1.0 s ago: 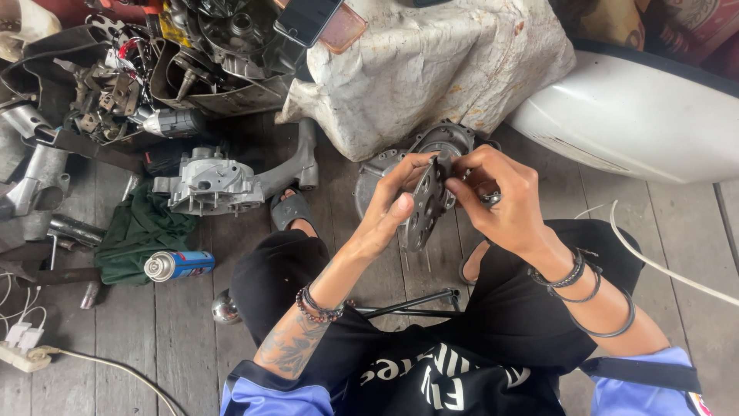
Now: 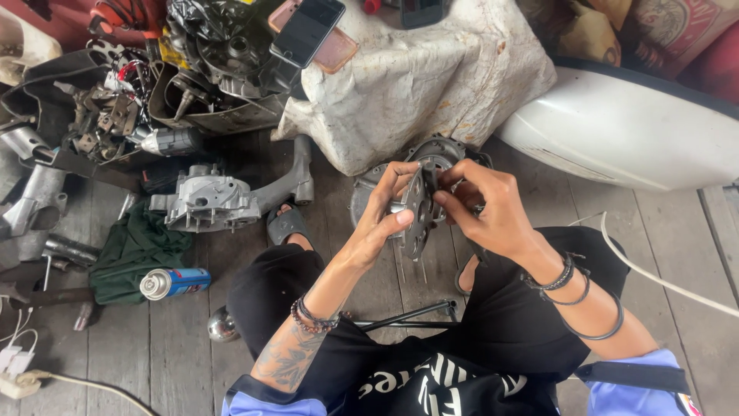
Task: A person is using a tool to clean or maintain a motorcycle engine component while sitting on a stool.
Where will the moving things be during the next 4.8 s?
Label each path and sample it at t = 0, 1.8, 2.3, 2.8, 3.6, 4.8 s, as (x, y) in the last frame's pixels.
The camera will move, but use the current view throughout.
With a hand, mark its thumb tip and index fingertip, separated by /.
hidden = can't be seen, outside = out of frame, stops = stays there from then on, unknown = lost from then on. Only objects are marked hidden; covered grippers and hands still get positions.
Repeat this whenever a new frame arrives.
round metal engine plate with holes: (418, 213) (412, 203) (410, 209) (398, 207) (403, 209) (408, 210)
small dark abrasive pad: (431, 180) hidden hidden (467, 252) (421, 197) (421, 183)
left hand: (409, 211)/(426, 170) (398, 190)/(428, 157) (393, 196)/(425, 161) (376, 195)/(417, 163) (393, 192)/(425, 159) (392, 193)/(424, 161)

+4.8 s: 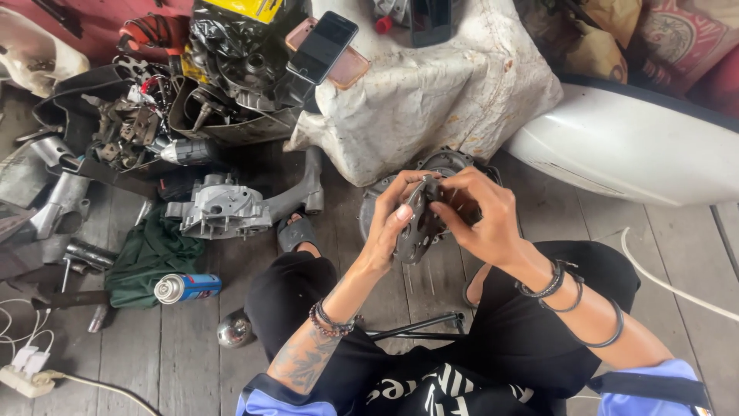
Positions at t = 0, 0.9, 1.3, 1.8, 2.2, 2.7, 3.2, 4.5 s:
small dark abrasive pad: (433, 193) (434, 204) (440, 191) (436, 205) (432, 210) (441, 191) (438, 197) (417, 224)
left hand: (405, 202)/(436, 172) (409, 204)/(438, 175) (406, 203)/(440, 185) (408, 198)/(442, 182) (413, 196)/(444, 179) (405, 199)/(441, 187) (407, 202)/(442, 190) (399, 189)/(436, 175)
right hand: (431, 202)/(438, 191) (432, 210)/(438, 196) (440, 200)/(447, 187) (437, 205)/(442, 193) (435, 210)/(440, 197) (440, 199)/(446, 187) (439, 199)/(447, 188) (418, 228)/(421, 216)

